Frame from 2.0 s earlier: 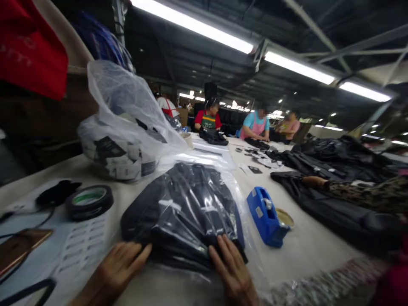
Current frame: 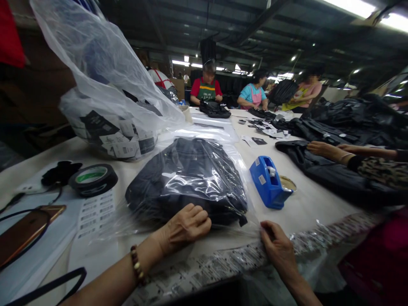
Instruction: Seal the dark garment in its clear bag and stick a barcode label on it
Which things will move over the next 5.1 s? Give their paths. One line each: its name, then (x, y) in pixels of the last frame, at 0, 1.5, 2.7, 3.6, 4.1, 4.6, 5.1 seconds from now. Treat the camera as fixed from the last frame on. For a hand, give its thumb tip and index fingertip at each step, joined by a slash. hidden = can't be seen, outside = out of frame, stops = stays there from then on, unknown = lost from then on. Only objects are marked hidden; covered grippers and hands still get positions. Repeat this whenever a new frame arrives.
left hand: (203, 225)/(209, 225) (197, 226)/(209, 223) (197, 223)/(209, 220) (199, 232)/(212, 224) (199, 217)/(208, 214) (205, 220)/(202, 224) (206, 220)/(202, 221)
right hand: (263, 229)/(260, 225) (242, 234)/(235, 232) (223, 244)/(216, 240) (232, 238)/(223, 232) (234, 226)/(229, 228) (233, 223)/(236, 226) (236, 216)/(241, 222)

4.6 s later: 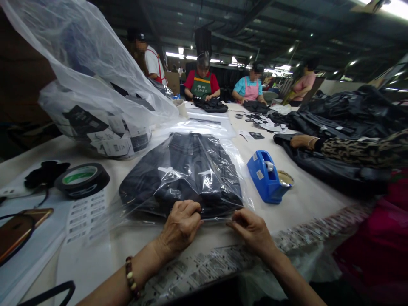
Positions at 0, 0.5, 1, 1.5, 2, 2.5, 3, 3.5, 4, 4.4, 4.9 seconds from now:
piece of clear tape: hidden hidden hidden (280, 178) (291, 190) (293, 206) (220, 218) (215, 208) (216, 204) hidden hidden
left hand: (202, 218)/(199, 222) (204, 218)/(199, 219) (203, 209)/(200, 216) (202, 208)/(200, 215) (201, 208)/(201, 215) (202, 210)/(199, 216) (202, 211)/(199, 216) (201, 211)/(199, 216) (198, 208)/(200, 215) (197, 210)/(200, 214) (195, 220)/(194, 221)
right hand: (231, 220)/(234, 223) (234, 213)/(239, 219) (250, 212)/(247, 209) (280, 172)/(281, 179) (292, 191)/(288, 194) (292, 204)/(293, 209) (223, 224)/(228, 232) (222, 209)/(224, 216) (227, 206)/(224, 206) (225, 202)/(235, 200) (221, 216)/(220, 208)

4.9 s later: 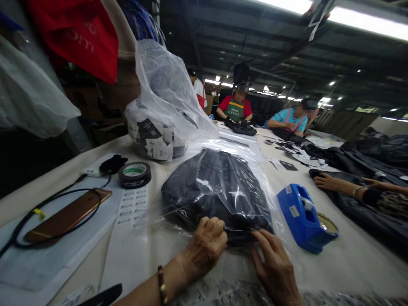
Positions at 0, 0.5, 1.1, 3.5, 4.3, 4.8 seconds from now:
piece of clear tape: hidden hidden hidden (331, 232) (235, 220) (177, 213)
left hand: (223, 239)/(223, 240) (164, 225)/(167, 229) (173, 236)/(173, 232) (176, 211)/(173, 217) stops
right hand: (254, 244)/(252, 234) (253, 243)/(251, 233) (262, 235)/(259, 228) (342, 235)/(337, 234) unknown

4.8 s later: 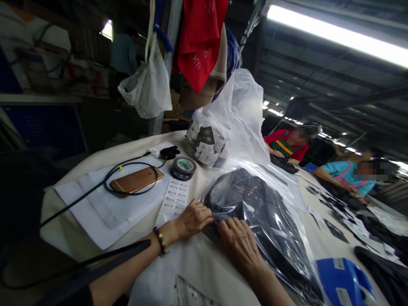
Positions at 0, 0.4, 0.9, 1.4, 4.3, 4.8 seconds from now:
dark garment in clear bag: (258, 225) (259, 223) (257, 222) (253, 223) (242, 234) (258, 228)
piece of clear tape: (215, 223) (215, 217) (219, 216) (222, 216) hidden hidden
left hand: (212, 219)/(207, 220) (210, 218)/(207, 221) (209, 217)/(206, 221) (208, 216)/(205, 222) (247, 278)/(250, 258) (231, 258)/(236, 237)
right hand: (223, 229)/(221, 235) (217, 221)/(220, 223) (227, 219)/(224, 219) (232, 218)/(228, 216) unknown

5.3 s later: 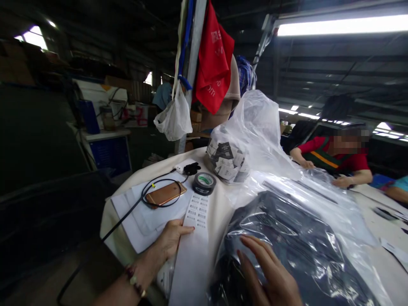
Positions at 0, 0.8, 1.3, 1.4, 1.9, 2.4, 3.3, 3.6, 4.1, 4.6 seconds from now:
barcode label sheet: (194, 234) (195, 225) (196, 226) (197, 213) stops
small barcode label: hidden (202, 215) (225, 205) (225, 218) (253, 254) (305, 220) (304, 225) (303, 226) (299, 229) (296, 228)
left hand: (195, 229)/(195, 225) (201, 228)/(205, 218) (200, 226)/(197, 216) (199, 221)/(192, 211) (257, 244)/(251, 252) (313, 221)/(305, 221) (304, 224)/(302, 225) (302, 225)/(300, 225) (294, 226)/(296, 228) (292, 225)/(293, 227)

